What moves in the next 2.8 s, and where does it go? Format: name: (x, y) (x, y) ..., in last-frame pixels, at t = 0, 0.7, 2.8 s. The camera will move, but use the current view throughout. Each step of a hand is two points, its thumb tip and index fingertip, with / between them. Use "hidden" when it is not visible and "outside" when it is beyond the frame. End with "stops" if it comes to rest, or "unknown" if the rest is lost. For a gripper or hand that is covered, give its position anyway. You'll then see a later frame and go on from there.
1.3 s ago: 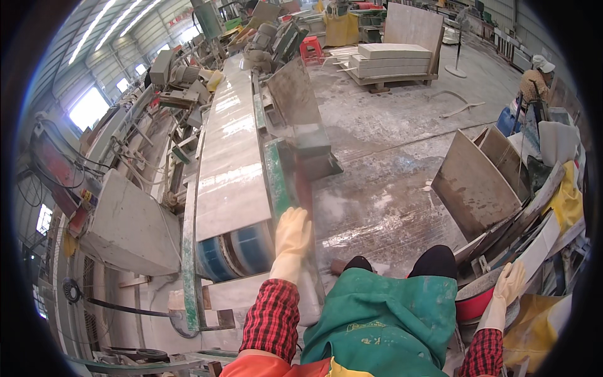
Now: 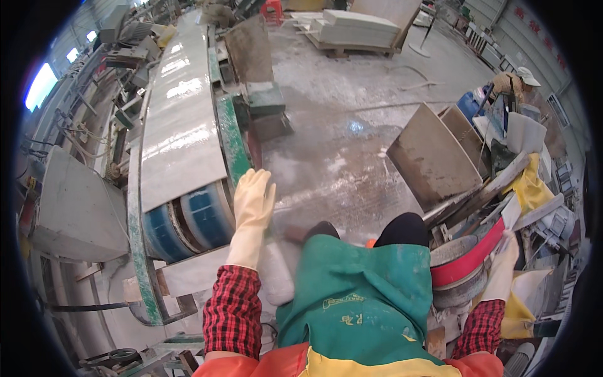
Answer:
white rectangular tile: (510, 217) (423, 147) (210, 152)
left hand: (275, 184)/(272, 172) (274, 184)/(273, 172) (193, 169)/(210, 161)
right hand: (507, 236)/(507, 234) (433, 142)/(429, 140) (412, 156)/(414, 142)

